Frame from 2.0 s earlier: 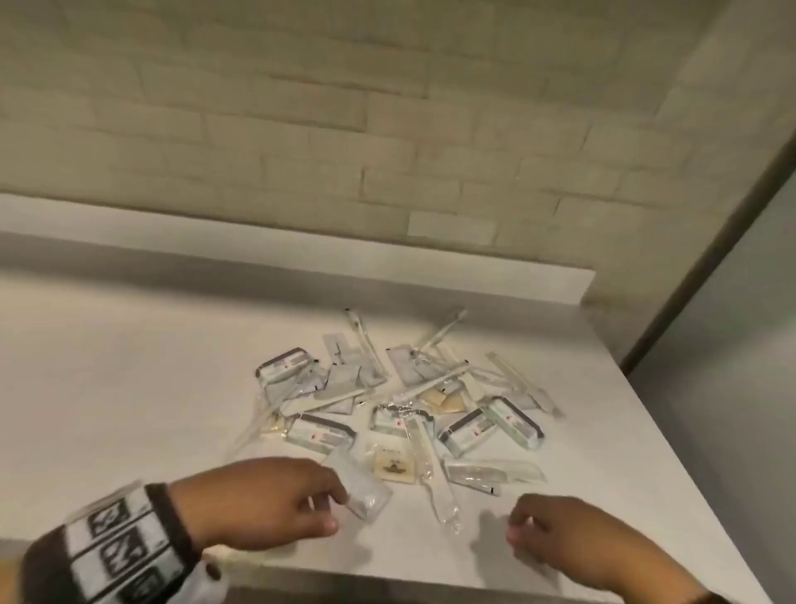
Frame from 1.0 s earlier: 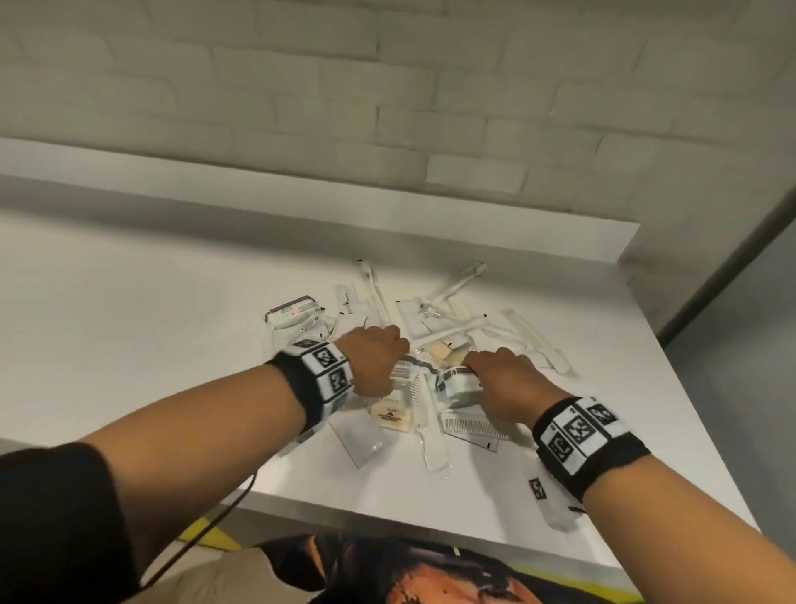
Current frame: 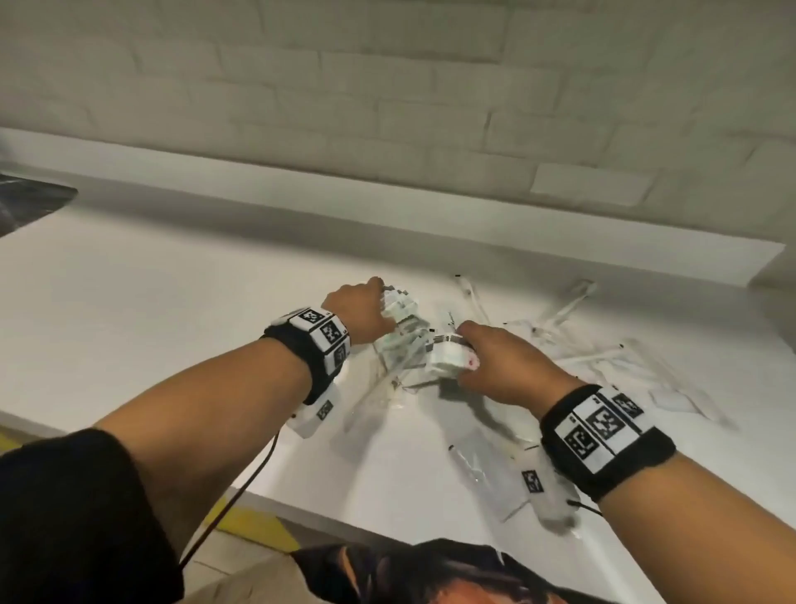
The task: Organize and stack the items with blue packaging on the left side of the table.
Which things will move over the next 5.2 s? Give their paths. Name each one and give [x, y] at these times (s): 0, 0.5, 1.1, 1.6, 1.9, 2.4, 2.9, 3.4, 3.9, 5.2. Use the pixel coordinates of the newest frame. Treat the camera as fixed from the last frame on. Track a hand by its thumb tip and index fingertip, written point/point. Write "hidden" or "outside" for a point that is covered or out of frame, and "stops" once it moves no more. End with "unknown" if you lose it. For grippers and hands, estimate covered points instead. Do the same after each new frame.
teal wet wipes pack: [398, 305] [392, 303] [434, 314] [407, 309] [370, 301] [370, 301] [370, 301] [368, 301] [372, 307] [369, 302]
teal wet wipes pack: [453, 346] [385, 362] [380, 341] [362, 332] [341, 321] [349, 332] [353, 332] [356, 331] [350, 327] hidden
teal wet wipes pack: [448, 362] [385, 376] [384, 353] [384, 353] [361, 341] [383, 362] [357, 355] [359, 355] [352, 352] [358, 349]
teal wet wipes pack: [409, 393] [409, 393] [409, 393] [409, 393] [409, 393] [409, 393] [409, 393] [409, 393] [409, 393] [389, 340]
left hand: [395, 317]/[380, 287] [383, 317]/[379, 287] [376, 374]/[391, 330] [363, 358]/[362, 330] [344, 314]/[347, 307] [347, 321]/[364, 318] [352, 326]/[366, 320] [345, 369]/[367, 317] [337, 365]/[352, 313] [346, 364]/[364, 290]
right hand: [450, 385]/[452, 349] [402, 392]/[391, 366] [435, 343]/[442, 295] [422, 316]/[420, 294] [353, 360]/[362, 331] [376, 360]/[385, 352] [374, 376]/[378, 349] [374, 312]/[387, 304] [391, 288]/[387, 297] [381, 329]/[380, 319]

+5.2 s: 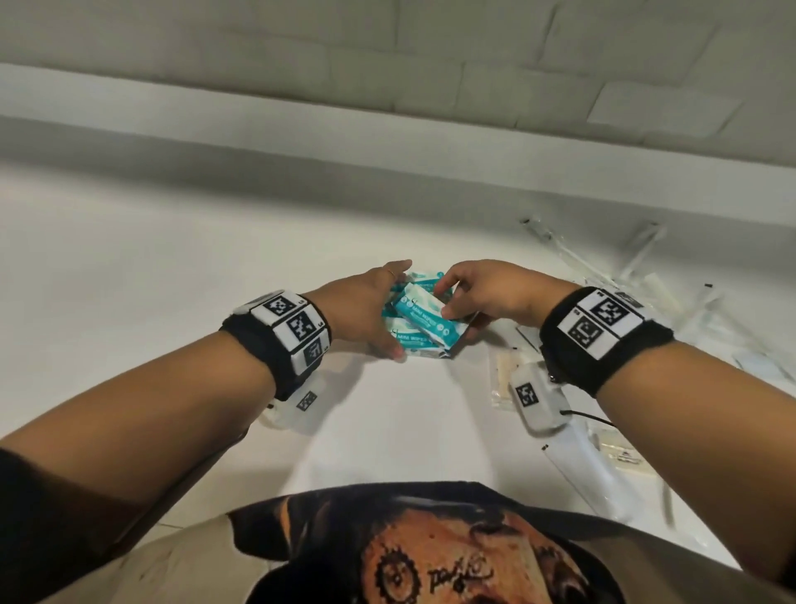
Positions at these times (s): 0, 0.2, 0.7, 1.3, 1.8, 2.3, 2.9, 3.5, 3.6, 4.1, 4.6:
teal wet wipes pack: hidden hidden hidden [490, 283] [480, 281] [412, 242] [416, 222] [432, 162] stops
teal wet wipes pack: [424, 281] [424, 281] [419, 260] [426, 262] [426, 262] [421, 260] [418, 242] [427, 182] stops
teal wet wipes pack: hidden hidden [420, 286] [433, 287] [433, 287] [435, 286] [441, 270] [442, 205] [442, 208] [429, 195] [430, 195]
teal wet wipes pack: [417, 342] [420, 342] [421, 311] [429, 313] [428, 317] [430, 317] [432, 295] [437, 228] [435, 228] [423, 217] [423, 217]
teal wet wipes pack: [430, 316] [426, 308] [414, 342] [414, 342] [414, 342] [416, 345] [431, 318] [433, 248] [433, 249] [422, 238] [422, 240]
left hand: [403, 361]/[407, 262] [405, 360]/[409, 257] [419, 307]/[406, 249] [439, 317]/[424, 264] [442, 319]/[427, 264] [445, 334]/[431, 263] [418, 324]/[438, 246] [424, 250]/[446, 188] [426, 253]/[445, 191] [424, 115]/[444, 176] [406, 127]/[418, 172]
right hand: [441, 314]/[434, 299] [425, 322]/[431, 300] [431, 273]/[420, 245] [485, 296]/[480, 286] [499, 304]/[484, 274] [434, 242]/[414, 240] [434, 244]/[423, 233] [433, 192]/[426, 181] [432, 189]/[426, 179] [462, 147]/[445, 180] [472, 162]/[456, 194]

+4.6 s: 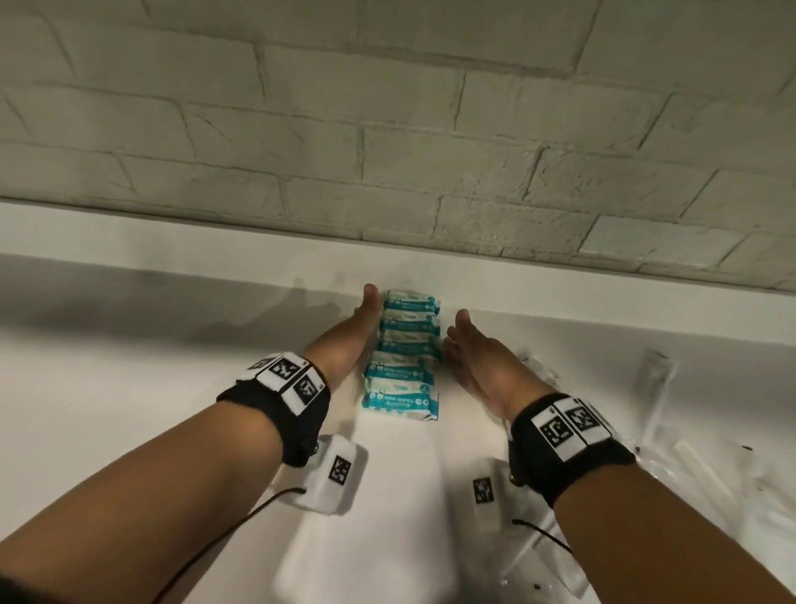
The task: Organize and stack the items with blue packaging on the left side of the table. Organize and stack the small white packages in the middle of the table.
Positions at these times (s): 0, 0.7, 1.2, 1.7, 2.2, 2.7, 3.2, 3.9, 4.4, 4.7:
white sachet: hidden hidden hidden hidden hidden hidden outside [675, 600] [557, 487] outside
white sachet: hidden hidden hidden hidden hidden hidden [718, 540] [704, 538] [695, 536] [666, 513]
wrapped white toothbrush: hidden hidden hidden hidden hidden [649, 582] [722, 595] outside stops
left hand: [376, 277]/[393, 314] [371, 301]/[417, 329] [368, 285]/[412, 323] [386, 255]/[415, 304] [409, 312]/[399, 304] [611, 573]/[608, 532] outside outside/[627, 572] [558, 510]/[544, 513] outside
right hand: [457, 310]/[438, 334] [406, 427]/[408, 359] [407, 362]/[436, 322] [434, 297]/[425, 325] [485, 341]/[480, 335] outside/[693, 550] outside/[764, 573] [728, 561]/[689, 496] [738, 545]/[720, 527] [691, 562]/[677, 485]

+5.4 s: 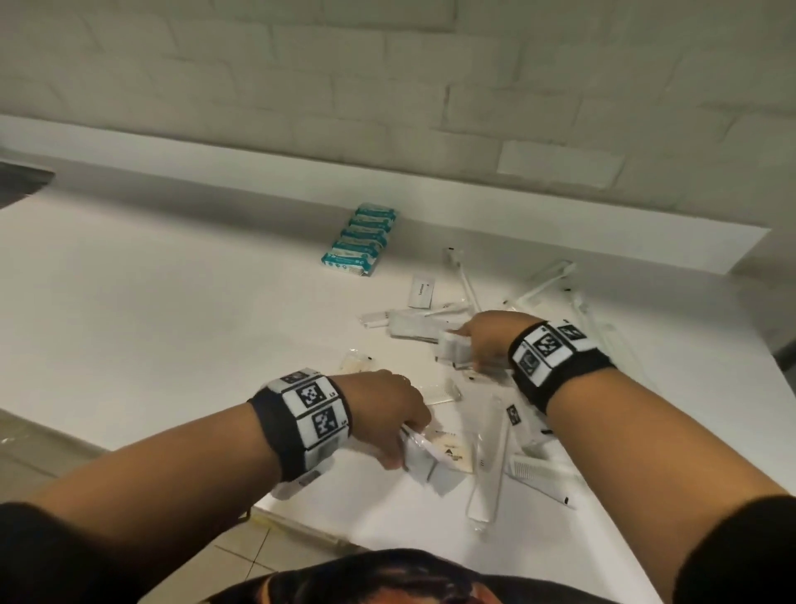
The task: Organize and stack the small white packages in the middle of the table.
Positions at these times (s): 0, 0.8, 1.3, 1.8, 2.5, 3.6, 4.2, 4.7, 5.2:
white sachet: [433, 463] [463, 339] [491, 288] [519, 280] [516, 245] [451, 227] [416, 198] [475, 242] [456, 244]
white sachet: [420, 448] [464, 336] [510, 330] [550, 307] [545, 272] [501, 298] [490, 226] [480, 262] [503, 223]
white sachet: [455, 349] [545, 325] [535, 303] [592, 313] [553, 312] [542, 331] [516, 285] [549, 250] [506, 276]
white sachet: [417, 326] [544, 290] hidden hidden hidden hidden hidden hidden hidden
left hand: [401, 460]/[406, 437] [449, 344]/[446, 323] [535, 323]/[540, 307] [566, 338]/[580, 314] [535, 290]/[539, 281] [482, 283]/[478, 262] [465, 237]/[459, 215] [483, 265]/[495, 260] [492, 274]/[494, 259]
right hand: [479, 357]/[459, 342] [532, 323]/[533, 313] [529, 302]/[547, 311] [622, 325]/[603, 323] [538, 337]/[554, 328] [583, 317]/[541, 297] [515, 263]/[506, 266] [540, 244]/[545, 232] [493, 274]/[488, 264]

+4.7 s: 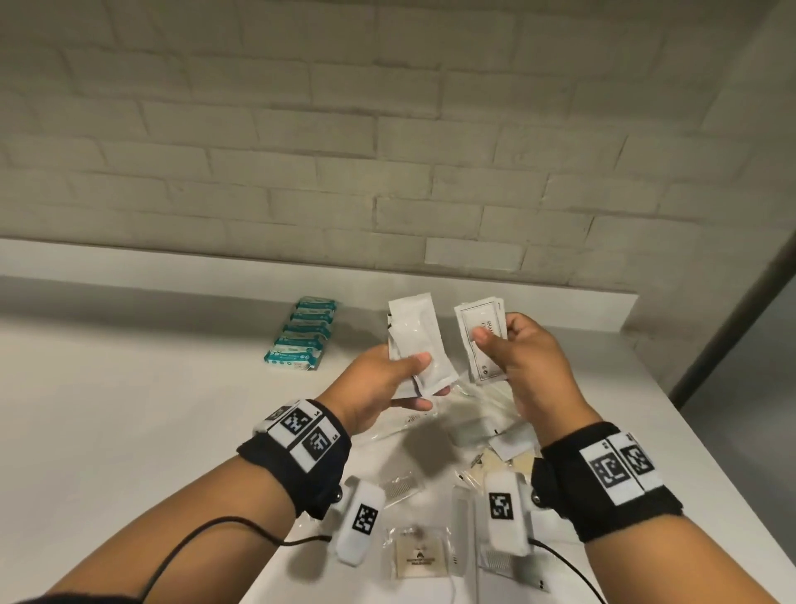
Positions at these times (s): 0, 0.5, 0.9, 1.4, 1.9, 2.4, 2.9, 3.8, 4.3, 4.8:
white sachet: [418, 336] [401, 339] [388, 325] [393, 324] [391, 323] [390, 336] [395, 330] [407, 350] [436, 342] [424, 357]
white sachet: [425, 355] [441, 318] [425, 309] [423, 332] [420, 342] [434, 367] [424, 371] [477, 345] [447, 339] [424, 357]
white sachet: [483, 339] [450, 367] [435, 350] [435, 357] [432, 368] [436, 367] [427, 371] [489, 349] [458, 335] [424, 357]
left hand: [428, 357]/[438, 351] [438, 364]/[437, 350] [413, 332]/[428, 330] [422, 354]/[423, 340] [414, 339]/[421, 334] [424, 354]/[420, 356] [410, 369]/[405, 347] [405, 349]/[401, 343] [425, 325]/[430, 330] [440, 343]/[452, 341]
right hand: [475, 334]/[476, 323] [439, 366]/[433, 356] [474, 349]/[449, 347] [476, 360]/[453, 359] [447, 369]/[432, 348] [487, 354]/[466, 349] [450, 381]/[439, 355] [483, 354]/[475, 334] [451, 330]/[457, 307] [422, 355]/[435, 306]

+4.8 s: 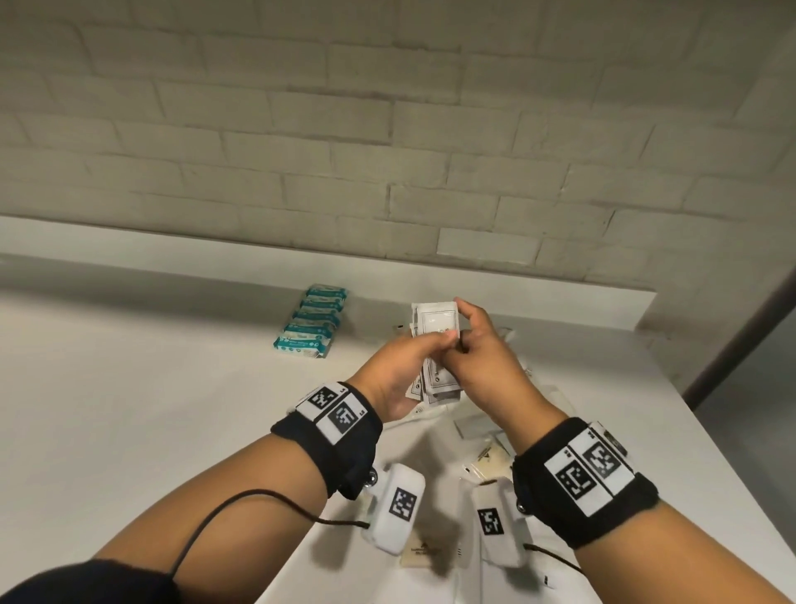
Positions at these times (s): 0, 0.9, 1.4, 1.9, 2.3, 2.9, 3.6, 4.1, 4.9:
white sachet: [435, 349] [429, 353] [432, 372] [400, 332] [398, 328] [392, 304] stops
white sachet: [435, 349] [429, 353] [432, 372] [400, 332] [398, 328] [392, 304] stops
white sachet: [435, 349] [429, 353] [432, 372] [400, 332] [398, 328] [392, 304] stops
left hand: [452, 335]/[464, 333] [427, 292]/[472, 321] [450, 366]/[457, 370] [410, 319]/[420, 295] [383, 308]/[385, 318] [379, 295]/[372, 300] [377, 297]/[380, 294] [372, 288]/[375, 288] [362, 368]/[386, 366]
right hand: [433, 346]/[447, 297] [401, 417]/[443, 272] [414, 421]/[430, 287] [411, 341]/[406, 349] [407, 321]/[409, 325] [390, 292]/[397, 302] [408, 306]/[404, 292] [419, 298]/[419, 304] [470, 377]/[475, 366]

